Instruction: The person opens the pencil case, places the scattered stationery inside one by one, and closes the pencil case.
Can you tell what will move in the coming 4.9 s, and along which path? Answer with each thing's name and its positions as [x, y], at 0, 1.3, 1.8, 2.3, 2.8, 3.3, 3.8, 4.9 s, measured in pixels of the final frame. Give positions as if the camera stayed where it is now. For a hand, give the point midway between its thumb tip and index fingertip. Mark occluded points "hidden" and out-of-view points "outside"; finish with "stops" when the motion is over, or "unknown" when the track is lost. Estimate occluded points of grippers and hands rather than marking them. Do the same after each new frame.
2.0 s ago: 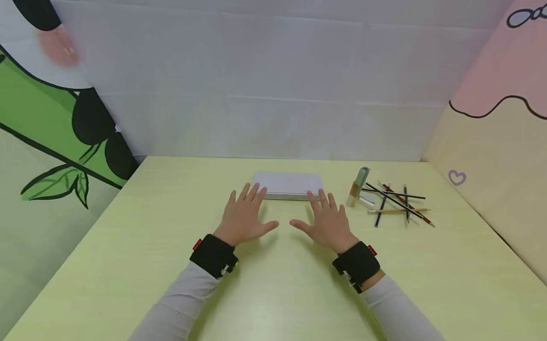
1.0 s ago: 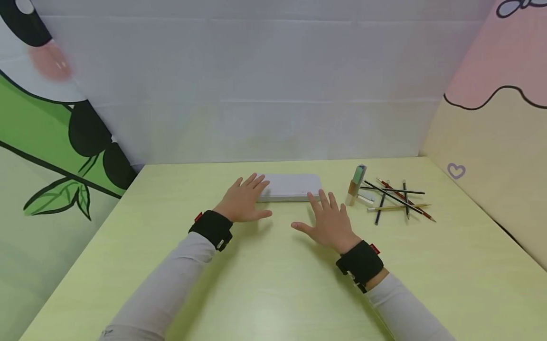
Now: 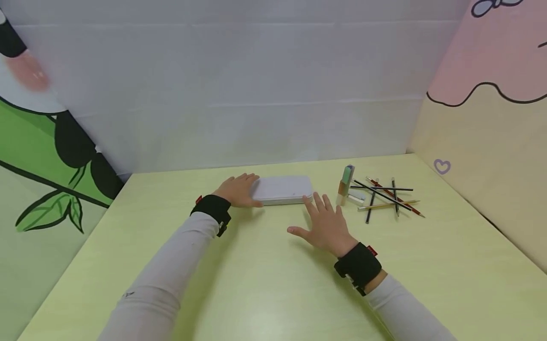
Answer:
white plastic pencil case: [279, 189] [281, 191] [276, 187] [270, 175] [273, 165] [276, 163] [280, 169] [287, 173]
left hand: [253, 190] [257, 191] [252, 191] [248, 184] [253, 179] [259, 180] [264, 185] [272, 190]
right hand: [289, 212] [291, 213] [293, 214] [292, 213] [288, 211] [289, 189] [285, 169] [296, 144]

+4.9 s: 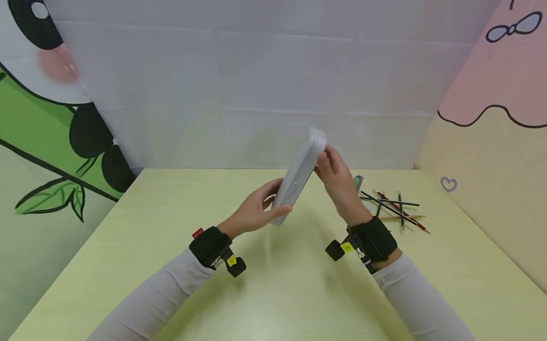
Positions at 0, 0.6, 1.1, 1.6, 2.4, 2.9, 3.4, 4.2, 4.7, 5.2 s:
white plastic pencil case: [298, 176] [297, 181] [301, 187] [301, 187] [300, 191] [301, 194] [301, 191] [300, 196] [302, 197] [304, 197]
left hand: [282, 192] [280, 198] [282, 207] [283, 209] [283, 213] [282, 217] [286, 214] [284, 218] [281, 219] [277, 216]
right hand: [310, 149] [304, 148] [303, 152] [304, 151] [302, 158] [304, 162] [305, 155] [306, 161] [309, 163] [322, 155]

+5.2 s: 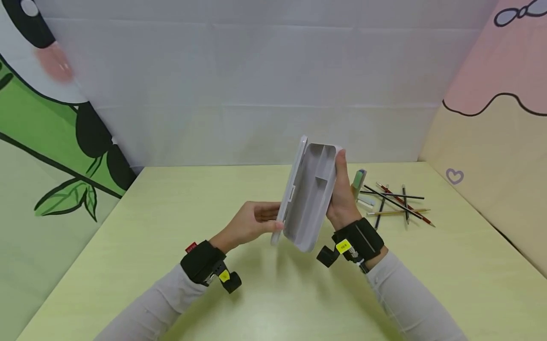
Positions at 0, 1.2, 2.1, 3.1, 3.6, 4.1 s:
white plastic pencil case: [306, 194] [301, 191] [299, 191] [294, 189] [288, 188] [284, 205]
left hand: [279, 214] [263, 205] [253, 187] [250, 201] [240, 194] [236, 200]
right hand: [324, 150] [336, 154] [339, 159] [333, 165] [330, 167] [313, 176]

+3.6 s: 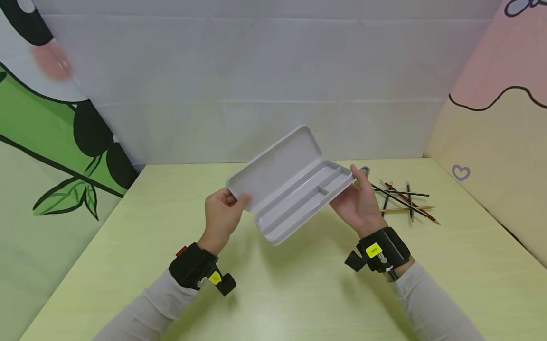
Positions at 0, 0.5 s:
white plastic pencil case: [290, 187] [285, 204]
right hand: [332, 165] [315, 174]

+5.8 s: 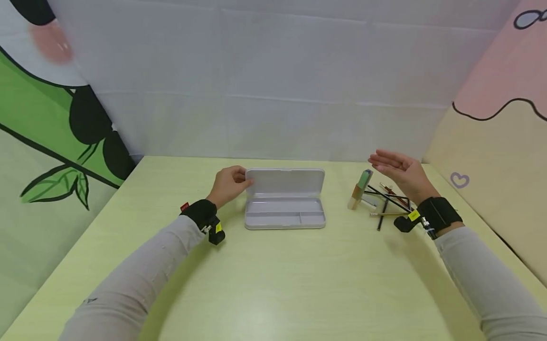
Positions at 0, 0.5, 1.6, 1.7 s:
green and purple eraser: [365, 178] [364, 178] [351, 171] [345, 172]
right hand: [368, 161] [360, 174] [346, 170] [340, 171]

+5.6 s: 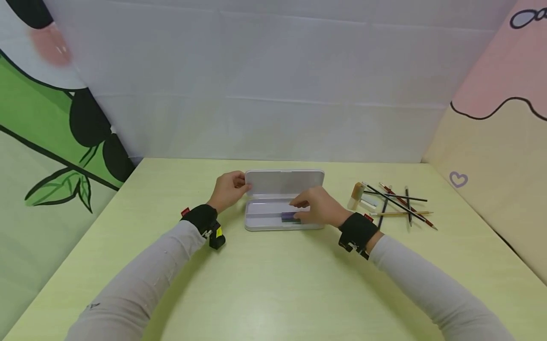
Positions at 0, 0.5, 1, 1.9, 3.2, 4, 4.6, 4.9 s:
orange-brown eraser: [357, 191] [357, 191] [357, 191] [357, 190] [324, 176] [292, 189] [274, 198] [266, 208]
right hand: [285, 210] [297, 202] [325, 192] [347, 191] [313, 180] [283, 191] [268, 201] [260, 209]

